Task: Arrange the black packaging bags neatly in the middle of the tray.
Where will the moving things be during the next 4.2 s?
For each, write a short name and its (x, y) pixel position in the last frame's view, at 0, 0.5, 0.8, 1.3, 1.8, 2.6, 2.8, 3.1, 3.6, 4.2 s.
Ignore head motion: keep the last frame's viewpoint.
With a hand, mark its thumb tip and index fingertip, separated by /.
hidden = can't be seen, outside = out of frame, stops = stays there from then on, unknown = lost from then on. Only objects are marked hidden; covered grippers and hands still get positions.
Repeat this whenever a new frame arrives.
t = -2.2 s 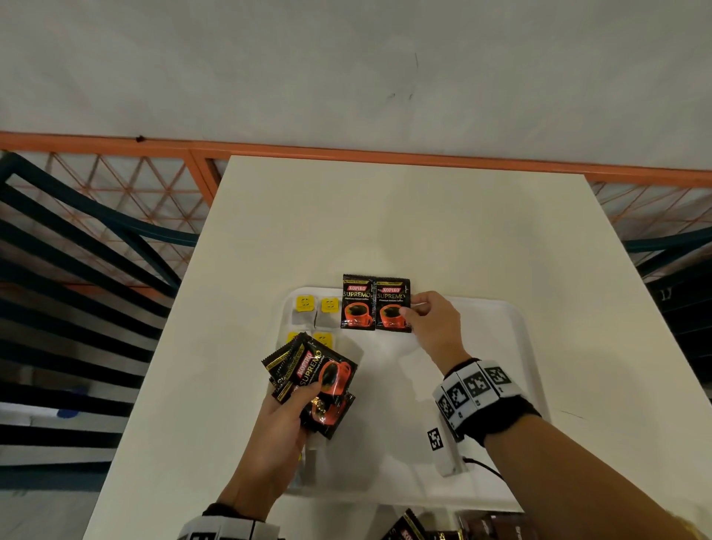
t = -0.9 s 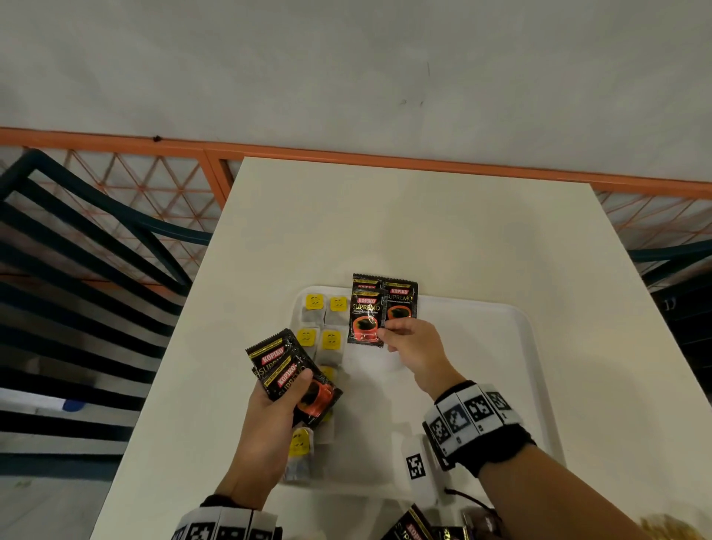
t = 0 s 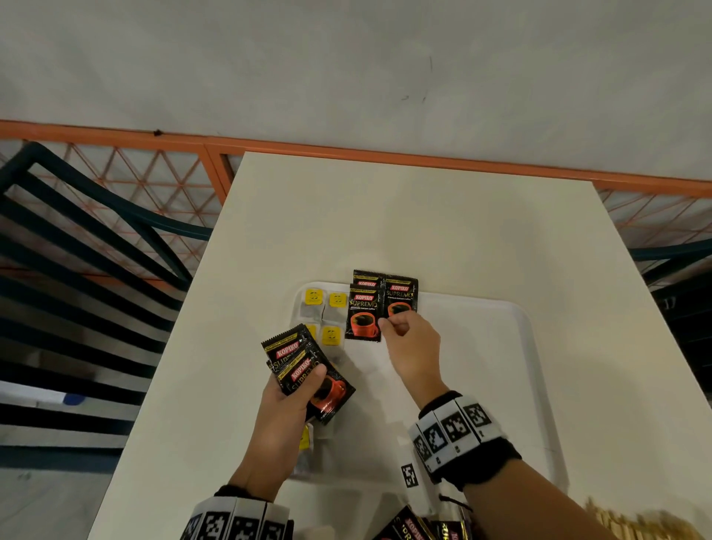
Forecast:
bunch of black coffee sachets: (308, 373) (306, 369) (315, 373) (322, 375) (333, 368) (311, 376) (310, 379) (312, 378) (323, 366) (334, 361)
black coffee sachet: hidden (335, 380) (392, 330) (397, 316) (399, 315) (399, 315) (399, 315) (399, 315) (399, 315) hidden
black coffee sachet: hidden hidden hidden hidden hidden hidden hidden hidden (339, 370) (400, 328)
left hand: (321, 369)/(316, 349) (321, 378)/(326, 356) (325, 386)/(324, 358) (334, 387)/(333, 364) (348, 380)/(340, 353) (315, 386)/(316, 359) (317, 386)/(318, 361) (320, 386)/(320, 361) (338, 374)/(332, 347) (341, 374)/(345, 358)
right hand: (384, 315)/(386, 319) (349, 378)/(353, 375) (406, 345)/(406, 340) (415, 326)/(420, 321) (374, 340)/(371, 346) (373, 339)/(378, 333) (374, 334)/(382, 329) (371, 334)/(383, 329) (353, 354)/(353, 361) (412, 339)/(413, 340)

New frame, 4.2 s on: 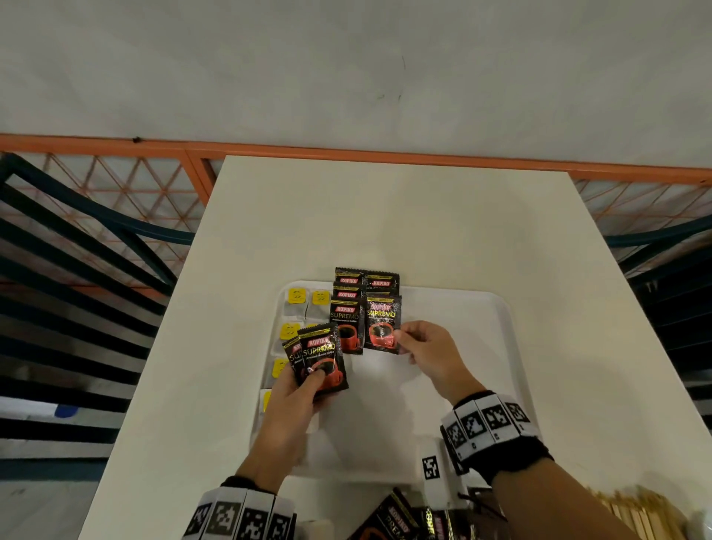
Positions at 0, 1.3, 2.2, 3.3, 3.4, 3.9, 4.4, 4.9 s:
bunch of black coffee sachets: (317, 357) (342, 342) (342, 336) stops
bunch of black coffee sachets: (403, 521) (403, 521) (403, 521) outside outside outside outside outside
left hand: (323, 369)/(327, 354) (337, 344)/(331, 335) (331, 344)/(326, 326) outside/(400, 529) outside outside/(343, 505) outside/(375, 512) (332, 496)/(329, 460)
right hand: (394, 333)/(394, 334) (398, 344)/(398, 342) (411, 346)/(414, 345) outside/(393, 531) outside/(388, 536) outside/(362, 521) outside/(376, 517) (328, 517)/(324, 466)

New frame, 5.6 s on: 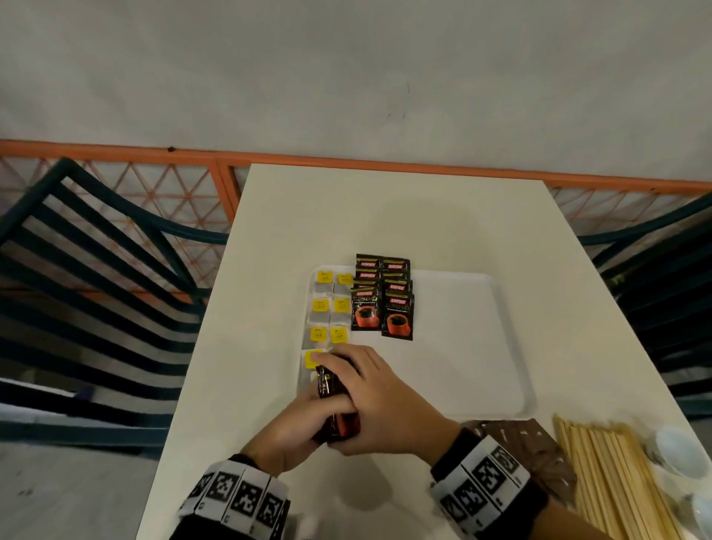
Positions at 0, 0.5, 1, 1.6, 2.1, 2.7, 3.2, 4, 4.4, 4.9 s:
bunch of black coffee sachets: (336, 404) (344, 372) (323, 366) (320, 368) (333, 363) (332, 367) (341, 365) (343, 365) (332, 363) (325, 361)
black coffee sachet: hidden hidden (381, 319) (373, 306) (384, 298) stops
black coffee sachet: hidden hidden hidden hidden hidden (394, 325) (405, 318) (410, 308) stops
black coffee sachet: hidden hidden hidden hidden hidden hidden hidden (368, 350) (381, 335) (367, 334)
left hand: (364, 403)/(368, 376) (360, 366)/(356, 343) (329, 361)/(331, 344) (328, 365)/(328, 348) (341, 359)/(340, 342) (343, 360)/(345, 347) (354, 356)/(348, 342) (367, 349)/(362, 340) (346, 364)/(345, 346) (336, 362)/(333, 344)
right hand: (325, 440)/(312, 351) (368, 368)/(364, 359) (387, 345)/(382, 342) (383, 326)/(384, 324) (373, 324)/(373, 331) (398, 332)/(398, 331) (409, 321)/(415, 319) (380, 358)/(380, 357) (391, 352)/(393, 352) (379, 344)/(385, 346)

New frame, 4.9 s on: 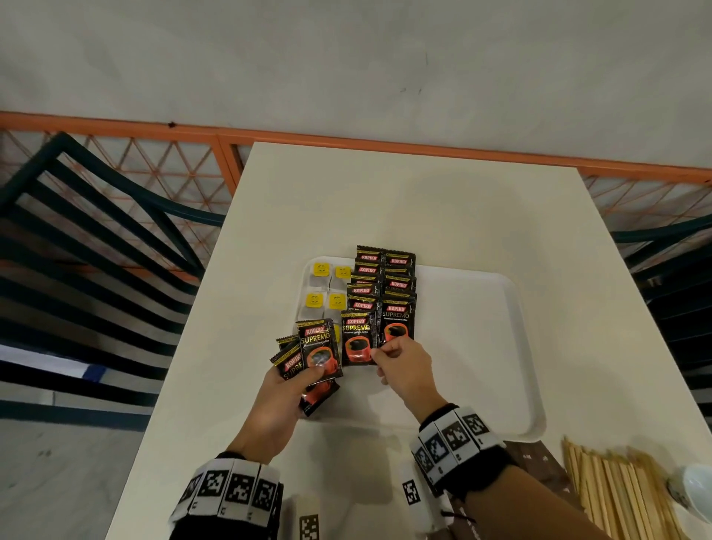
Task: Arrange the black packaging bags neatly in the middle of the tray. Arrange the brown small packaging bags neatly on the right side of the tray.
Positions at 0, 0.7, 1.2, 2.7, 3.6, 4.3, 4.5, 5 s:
bunch of black coffee sachets: (310, 365) (333, 380) (336, 379) (361, 352) (358, 361) stops
black coffee sachet: hidden (369, 349) (396, 340) hidden hidden hidden hidden hidden
bunch of brown sugar packets: (534, 473) (534, 473) (534, 473) (534, 473) (534, 473) (508, 525) (503, 520) (495, 528)
left hand: (322, 367)/(320, 347) (341, 376)/(343, 370) (342, 377)/(339, 354) (366, 356)/(352, 330) (415, 450)/(422, 428) outside/(507, 478) (475, 526)/(499, 478) outside/(459, 498)
right hand: (373, 347)/(379, 350) (386, 360)/(379, 360) (408, 350)/(415, 356) (406, 362)/(416, 361) (483, 413)/(483, 408) outside/(525, 458) outside/(512, 464) outside/(492, 489)

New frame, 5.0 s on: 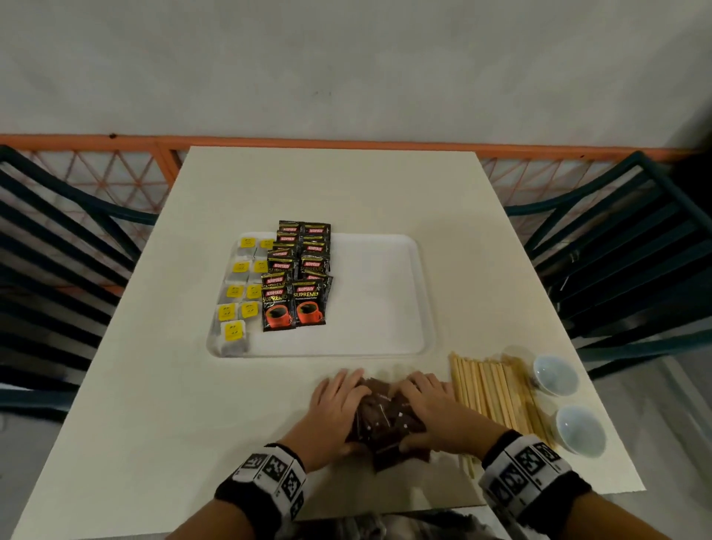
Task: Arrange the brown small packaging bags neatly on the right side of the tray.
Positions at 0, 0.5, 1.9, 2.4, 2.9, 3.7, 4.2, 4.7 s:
bunch of brown sugar packets: (388, 421) (378, 416) (302, 377) (312, 386) (318, 394) (292, 375) (258, 346) (281, 345)
brown sugar packet: hidden hidden hidden hidden hidden hidden (354, 359) (340, 318)
left hand: (365, 483)/(363, 407) (367, 433)/(369, 389) (312, 380)/(332, 360) (328, 394)/(348, 378) (341, 381)/(358, 363) (314, 344)/(325, 354) (261, 348)/(291, 333) (289, 344)/(315, 329)
right hand: (395, 445)/(387, 393) (386, 420)/(384, 397) (306, 362)/(305, 339) (301, 446)/(294, 343) (307, 450)/(288, 340) (271, 411)/(270, 347) (353, 367)/(359, 336) (356, 329)/(353, 317)

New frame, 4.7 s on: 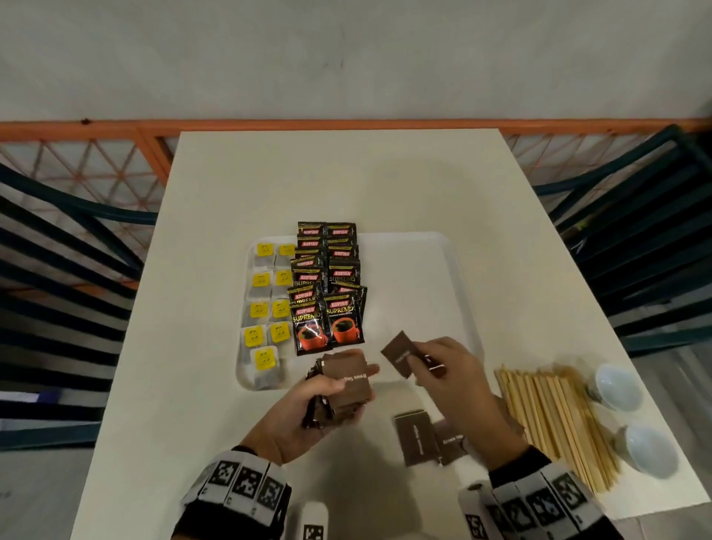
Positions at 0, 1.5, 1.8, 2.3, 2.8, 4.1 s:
bunch of brown sugar packets: (337, 389) (320, 325) (317, 327) (334, 316) (334, 316) (323, 317)
brown sugar packet: (404, 354) (388, 234) (375, 231) (371, 230) (370, 212) (370, 212)
brown sugar packet: hidden hidden hidden hidden (347, 292) (377, 235)
left hand: (352, 392)/(368, 362) (326, 330)/(343, 311) (319, 341)/(339, 316) (338, 327)/(348, 305) (349, 312)/(353, 298) (332, 322)/(344, 306)
right hand: (411, 356)/(405, 341) (397, 244)/(397, 240) (383, 237)/(384, 236) (384, 236)/(394, 234) (353, 309)/(355, 304) (383, 236)/(375, 229)

